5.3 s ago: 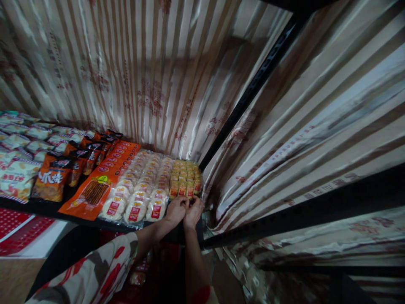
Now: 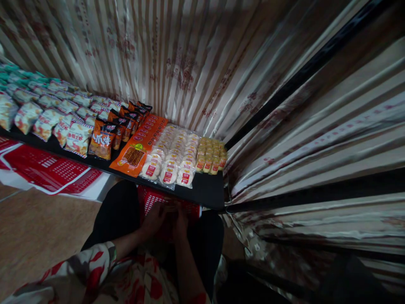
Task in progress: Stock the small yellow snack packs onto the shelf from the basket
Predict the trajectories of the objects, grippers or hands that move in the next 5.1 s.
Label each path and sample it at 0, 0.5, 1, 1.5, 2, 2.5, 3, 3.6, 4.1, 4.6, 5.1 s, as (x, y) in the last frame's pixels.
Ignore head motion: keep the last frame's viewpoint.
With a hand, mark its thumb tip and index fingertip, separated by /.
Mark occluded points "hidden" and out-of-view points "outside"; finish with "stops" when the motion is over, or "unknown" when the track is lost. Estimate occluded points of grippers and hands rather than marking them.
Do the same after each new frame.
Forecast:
small yellow snack pack: (170, 208) (174, 209) (178, 210) (181, 213) (187, 207) (198, 202) (206, 194) (215, 185) (219, 179) (225, 173) (228, 171)
left hand: (164, 210)/(166, 209) (167, 215)/(171, 211) (167, 211)/(171, 209) (174, 207)/(177, 210) (183, 203)/(186, 206) (193, 198)/(198, 199) (200, 192)/(205, 190) (211, 184)/(214, 177) (216, 179)/(220, 174) (219, 175)/(223, 171) (224, 172)/(229, 170)

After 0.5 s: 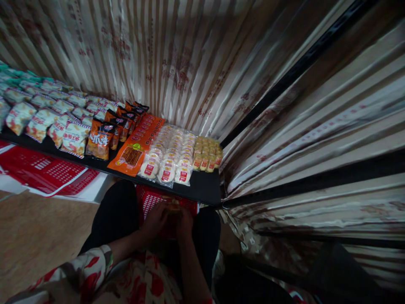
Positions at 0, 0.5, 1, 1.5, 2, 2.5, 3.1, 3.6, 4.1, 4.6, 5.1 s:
small yellow snack pack: (173, 206) (177, 207) (180, 209) (185, 203) (196, 198) (204, 190) (212, 182) (216, 176) (221, 170) (224, 168) (226, 166)
left hand: (166, 212)/(170, 208) (166, 208)/(170, 207) (173, 204)/(176, 207) (182, 200)/(184, 203) (191, 195)/(196, 196) (198, 189)/(203, 187) (208, 181)/(211, 175) (212, 176)/(217, 172) (216, 173)/(220, 169) (220, 170)/(224, 167) unknown

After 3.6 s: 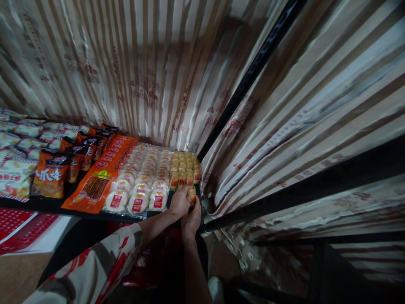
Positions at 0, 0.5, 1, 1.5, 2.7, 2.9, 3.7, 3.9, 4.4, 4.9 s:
small yellow snack pack: (191, 195) (195, 188) (199, 185) (199, 182) (198, 178) (198, 179) (197, 180) stops
left hand: (188, 196)/(193, 189) (192, 190)/(196, 185) (196, 186)/(201, 182) unknown
right hand: (189, 205)/(196, 196) (186, 203)/(195, 192) (187, 200)/(197, 189) (189, 197)/(198, 186) (191, 195)/(198, 182) (191, 195)/(198, 182) (190, 196)/(196, 183) (191, 196)/(196, 183) (190, 194)/(195, 185) (185, 208)/(189, 198)

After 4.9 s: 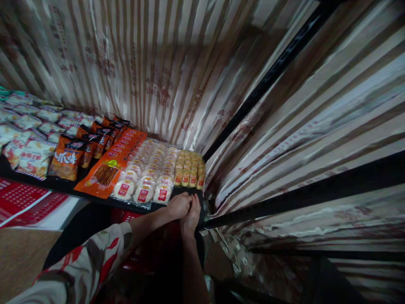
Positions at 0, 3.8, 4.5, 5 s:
small yellow snack pack: hidden (138, 232) (142, 232) (146, 232)
left hand: (189, 203)/(191, 205) (132, 229)/(136, 226) (134, 228)/(137, 225) (139, 232)/(144, 226)
right hand: (188, 204)/(191, 195) (145, 236)/(143, 232) (146, 236)/(146, 233) (150, 241)/(150, 234)

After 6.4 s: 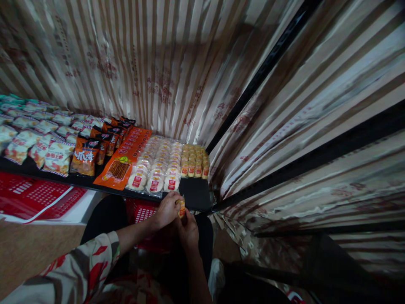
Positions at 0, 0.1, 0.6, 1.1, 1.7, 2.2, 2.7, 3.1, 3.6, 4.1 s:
small yellow snack pack: (181, 207) (182, 207) (189, 201) (196, 194) (192, 181) (187, 175) stops
left hand: (178, 204)/(184, 202) (180, 203)/(186, 201) (186, 198)/(193, 196) (193, 192)/(196, 184) (189, 190)/(193, 181) (185, 186)/(187, 179) (184, 184)/(186, 179) (184, 183)/(185, 178) (184, 185)/(186, 179) (183, 202)/(188, 199)
right hand: (178, 215)/(182, 207) (178, 214)/(184, 206) (186, 207)/(189, 201) (194, 199)/(197, 194) (191, 188)/(194, 182) (187, 183)/(190, 176) unknown

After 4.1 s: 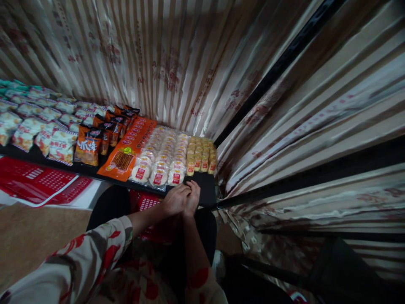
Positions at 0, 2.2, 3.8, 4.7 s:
small yellow snack pack: hidden hidden (166, 212) (175, 210)

